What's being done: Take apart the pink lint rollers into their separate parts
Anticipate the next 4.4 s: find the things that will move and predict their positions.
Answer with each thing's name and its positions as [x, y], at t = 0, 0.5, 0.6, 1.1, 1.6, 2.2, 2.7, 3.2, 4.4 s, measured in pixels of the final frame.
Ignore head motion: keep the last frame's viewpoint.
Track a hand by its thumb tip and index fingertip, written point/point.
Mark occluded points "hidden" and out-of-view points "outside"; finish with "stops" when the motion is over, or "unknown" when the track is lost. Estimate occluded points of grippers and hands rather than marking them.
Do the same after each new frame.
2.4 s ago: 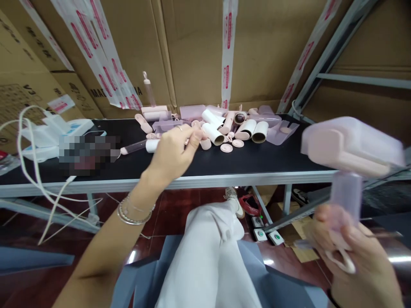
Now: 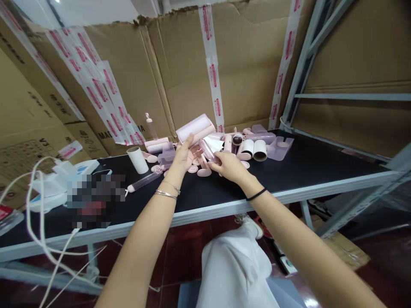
translucent pink roller handle: [208, 152] [218, 133] [218, 134] [219, 142] hidden hidden hidden hidden hidden
translucent pink roller cover: [194, 127] [158, 132] [159, 134] [166, 128] [185, 130] [209, 134] [206, 132] [167, 135] [171, 149]
pink roller frame: [200, 136] [167, 134] [168, 135] [177, 132] [194, 136] [214, 144] [207, 144] [214, 148] [212, 158]
white adhesive roll: hidden hidden hidden hidden hidden hidden hidden [206, 142] [200, 156]
left hand: [194, 133]/[193, 136] [161, 135]/[166, 137] [161, 135]/[166, 138] [169, 130]/[173, 135] [189, 134]/[188, 137] [206, 138]/[206, 139] [198, 134]/[197, 136] [177, 136]/[159, 135] [202, 164]/[205, 156]
right hand: [209, 161]/[214, 163] [220, 144]/[220, 139] [220, 145]/[221, 140] [222, 150]/[224, 145] [219, 149]/[222, 149] [216, 137]/[219, 132] [215, 137]/[216, 130] [215, 140]/[217, 133] [212, 163]/[212, 161]

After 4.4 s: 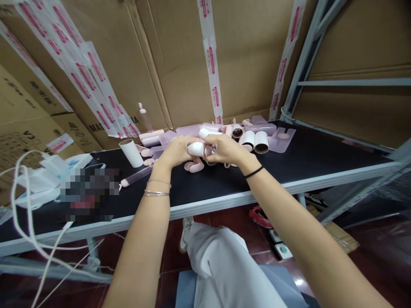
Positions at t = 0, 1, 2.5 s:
pink roller frame: [209, 151] [202, 146] [208, 140]
white adhesive roll: [196, 149] [185, 130] [175, 135]
left hand: [198, 157]/[201, 149] [195, 136]/[183, 123] [178, 124]/[174, 126]
right hand: [208, 155]/[209, 153] [203, 150]/[205, 143] [210, 140]/[206, 140]

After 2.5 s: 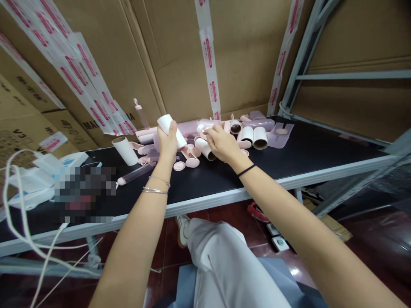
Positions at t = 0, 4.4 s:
left hand: [175, 119]/[170, 121] [183, 131]/[164, 121]
right hand: [207, 136]/[203, 136] [220, 133]/[217, 133]

